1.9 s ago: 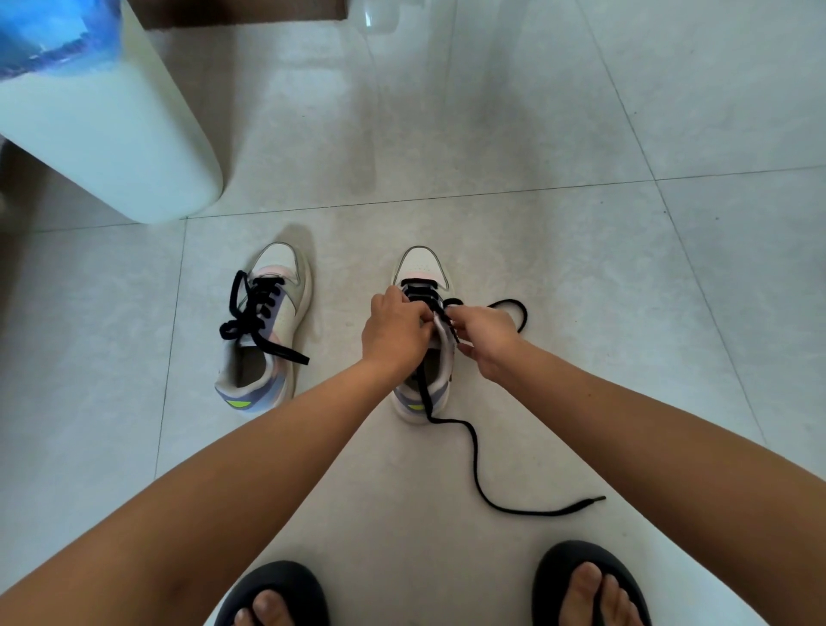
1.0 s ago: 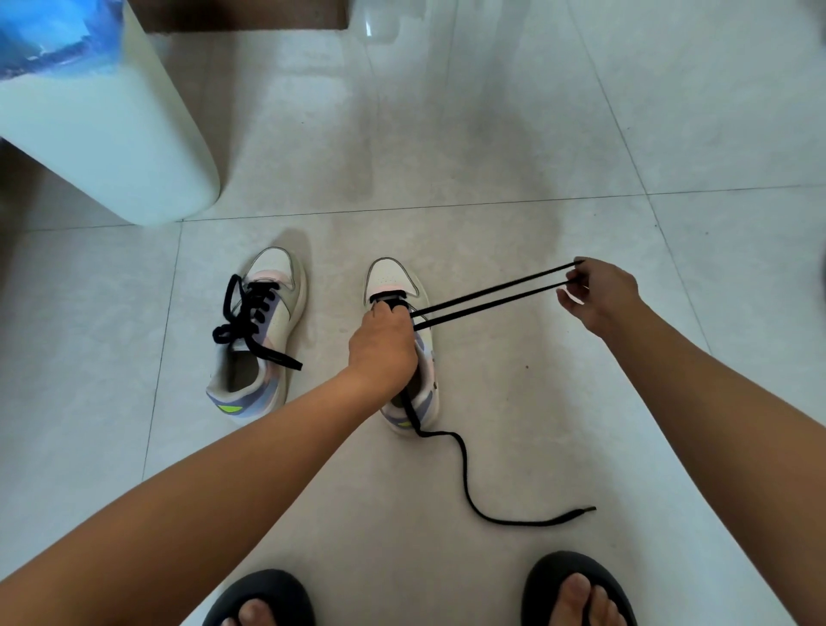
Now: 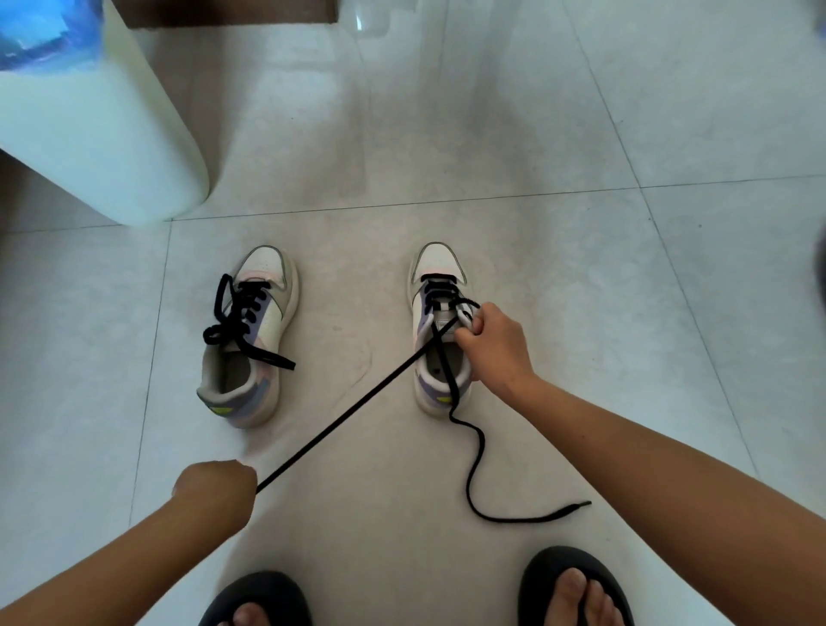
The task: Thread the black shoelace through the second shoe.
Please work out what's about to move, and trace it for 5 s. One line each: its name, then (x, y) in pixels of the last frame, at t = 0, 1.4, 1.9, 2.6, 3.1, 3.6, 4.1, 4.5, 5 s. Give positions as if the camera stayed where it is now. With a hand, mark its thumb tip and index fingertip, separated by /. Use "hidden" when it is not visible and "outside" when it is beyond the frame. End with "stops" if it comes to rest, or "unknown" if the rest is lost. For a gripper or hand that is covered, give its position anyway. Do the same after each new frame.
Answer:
white and lavender sneaker: (440, 333) (444, 340) (441, 343) (442, 288) (442, 288) (442, 344) stops
left hand: (231, 494)/(242, 490) (328, 371)/(323, 372) (331, 377)/(325, 389) (357, 322)/(355, 349) (278, 348)/(282, 378) (396, 338)/(394, 341) (415, 325)/(412, 327) (425, 331)/(420, 343) (429, 365)/(411, 369)
right hand: (465, 330)/(478, 333) (467, 338)/(488, 322) (466, 340)/(464, 319) (375, 351)/(375, 333) (503, 265)/(497, 262) (447, 327)/(445, 328) (435, 344)/(435, 338) (437, 342)/(435, 337) (442, 345)/(443, 346)

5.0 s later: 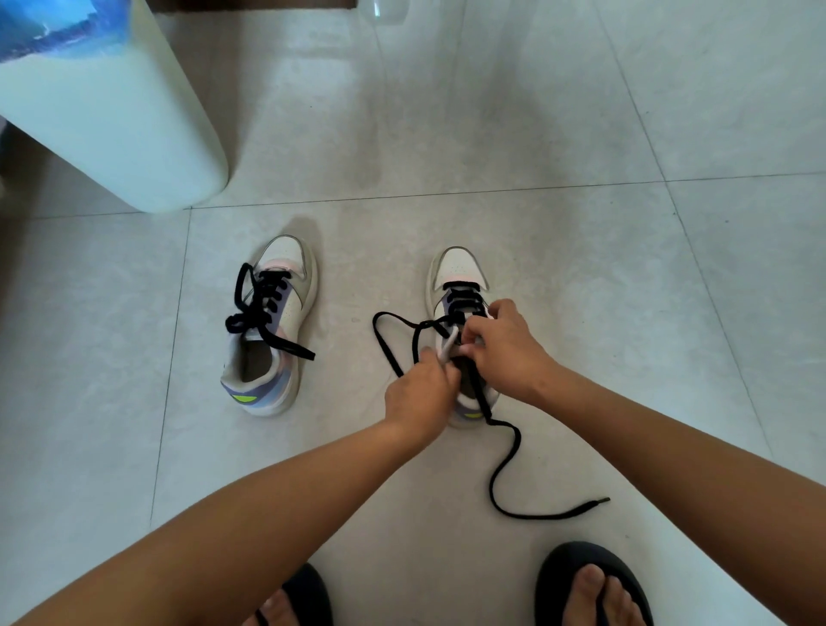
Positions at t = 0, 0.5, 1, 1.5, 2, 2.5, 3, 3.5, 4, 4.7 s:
black shoelace: (463, 305) (461, 302) (459, 303) (461, 306) (441, 293) (447, 295) (462, 320) (446, 299) stops
left hand: (450, 358)/(431, 361) (447, 350)/(432, 361) (435, 351)/(423, 357) (415, 345)/(404, 351) (568, 301)/(548, 334) (472, 231)/(455, 263) (477, 281)/(468, 294) (449, 331)/(444, 321) (455, 342)/(449, 332) (457, 335)/(452, 340)
right hand: (464, 338)/(465, 340) (479, 371)/(485, 372) (517, 316)/(518, 334) (573, 326)/(568, 306) (565, 312)/(562, 308) (668, 336)/(656, 343) (512, 346)/(510, 340) (473, 324)/(483, 315) (471, 331)/(478, 322) (457, 326)/(469, 318)

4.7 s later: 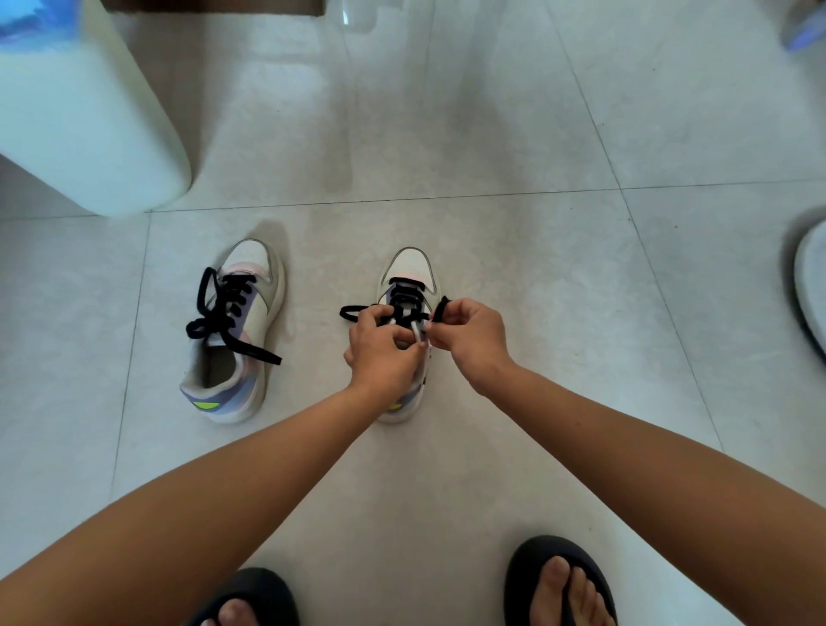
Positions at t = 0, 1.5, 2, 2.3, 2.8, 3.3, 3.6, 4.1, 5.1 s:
white and lavender sneaker: (409, 333) (421, 338) (427, 335) (429, 333) (421, 333) (416, 338) (420, 339) (443, 328) (443, 334)
black shoelace: (407, 301) (424, 304) (426, 302) (425, 302) (424, 304) (429, 307) (429, 307) (453, 298) (439, 303)
left hand: (424, 336)/(419, 342) (244, 482)/(253, 478) (421, 333)/(409, 329) (415, 379)/(406, 369) (412, 373)/(401, 374) (407, 343)/(396, 344) (407, 344)/(403, 352) (368, 388)/(351, 407) (407, 352)/(401, 348)
right hand: (423, 328)/(434, 320) (436, 355)/(462, 339) (466, 310)/(469, 306) (472, 302)/(475, 306) (467, 322)/(466, 329) (472, 335)/(472, 341) (476, 338)/(494, 328) (462, 340)/(481, 328) (473, 334)/(459, 318)

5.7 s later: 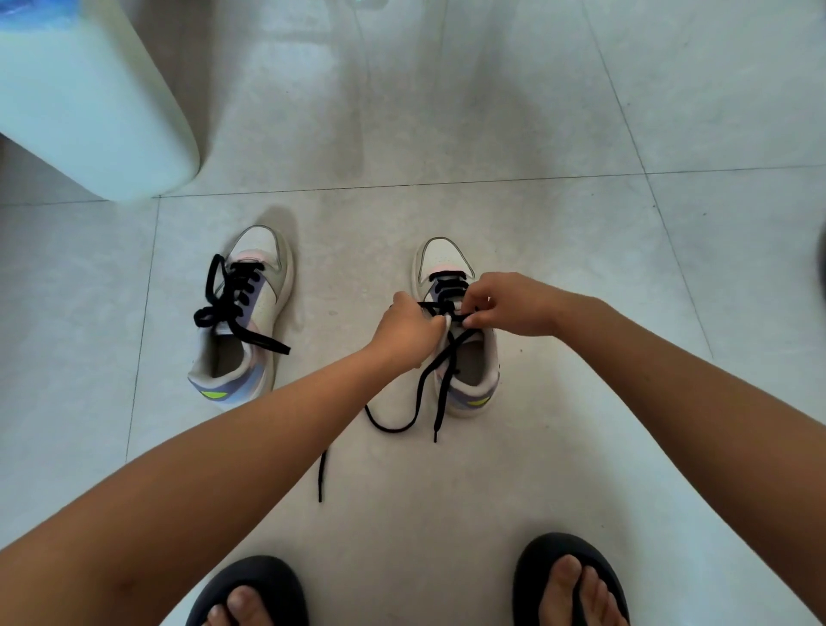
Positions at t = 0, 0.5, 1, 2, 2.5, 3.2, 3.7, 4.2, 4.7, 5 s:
left hand: (440, 315)/(422, 315) (444, 317)/(436, 323) (430, 348)/(423, 334) (423, 339)/(417, 326) (451, 345)/(435, 343) (443, 365)/(426, 373) (406, 306)/(409, 332) (425, 313)/(418, 314) (442, 347)/(426, 342) (444, 369)/(426, 376)
right hand: (460, 320)/(460, 316) (469, 317)/(480, 325) (472, 326)/(477, 332) (473, 326)/(477, 326) (487, 320)/(498, 337) (479, 351)/(480, 328) (475, 348)/(453, 315) (453, 330)/(457, 334) (468, 362)/(470, 359) (451, 353)/(450, 360)

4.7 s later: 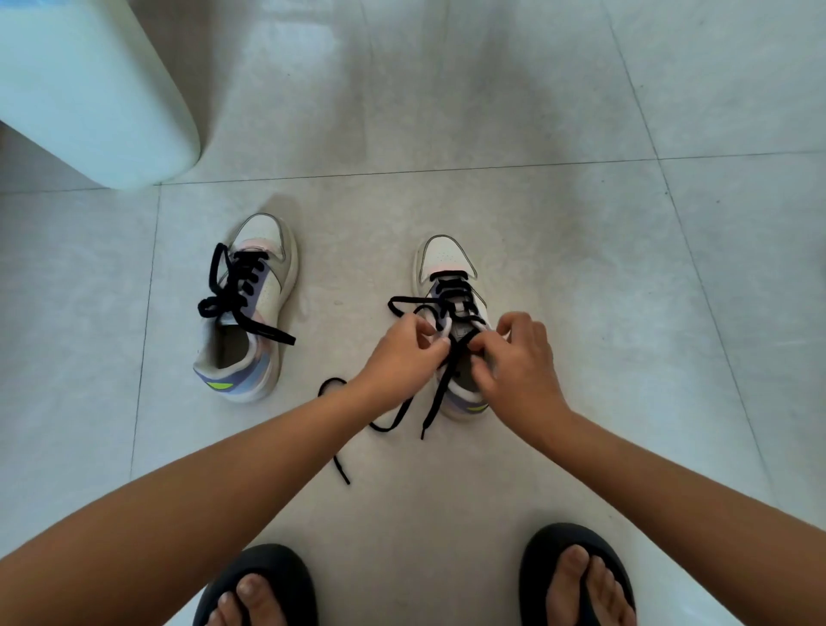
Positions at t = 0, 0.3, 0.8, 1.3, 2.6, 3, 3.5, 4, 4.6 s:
white and lavender sneaker: (453, 327) (452, 326) (453, 327) (453, 328) (447, 322) (452, 324) (448, 341) (449, 339) (453, 350)
black shoelace: (452, 296) (451, 295) (451, 295) (449, 295) (445, 290) (452, 295) (451, 310) (459, 311) (463, 317)
left hand: (450, 337)/(434, 333) (452, 360)/(434, 367) (474, 402)/(484, 412) (443, 348)/(433, 347) (436, 313)/(424, 313) (423, 348)/(402, 340) (435, 286)/(429, 283) (433, 290)/(440, 284) (443, 310)/(435, 304)
right hand: (476, 353)/(478, 349) (459, 344)/(458, 351) (468, 334)/(453, 352) (499, 354)/(500, 352) (452, 342)/(464, 355) (466, 382)/(494, 400) (459, 291)/(460, 294) (490, 334)/(479, 315) (461, 320)/(470, 339)

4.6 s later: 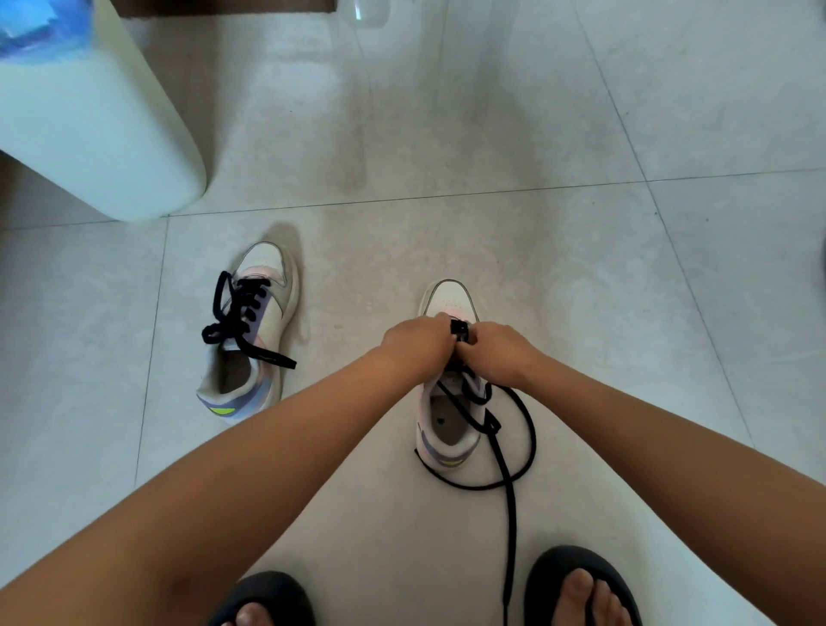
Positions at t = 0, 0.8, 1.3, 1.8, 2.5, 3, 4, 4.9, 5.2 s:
white and lavender sneaker: (450, 372) (447, 375) (450, 374) (450, 368) (449, 361) (451, 365) (445, 369) (439, 355) (445, 357)
black shoelace: (460, 338) (451, 346) (448, 341) (451, 335) (449, 327) (447, 334) (447, 335) (429, 325) (434, 316)
left hand: (440, 332)/(433, 326) (442, 330)/(431, 336) (442, 335)/(420, 345) (437, 334)/(430, 349) (447, 328)/(432, 330) (439, 323)/(429, 345) (436, 331)/(418, 337) (418, 341)/(409, 354) (434, 334)/(425, 341)
right hand: (458, 341)/(468, 360) (456, 332)/(463, 345) (458, 336)/(479, 364) (466, 339)/(475, 357) (451, 327)/(472, 341) (457, 329)/(467, 342) (458, 346)/(483, 372) (468, 338)/(476, 348) (447, 334)/(453, 339)

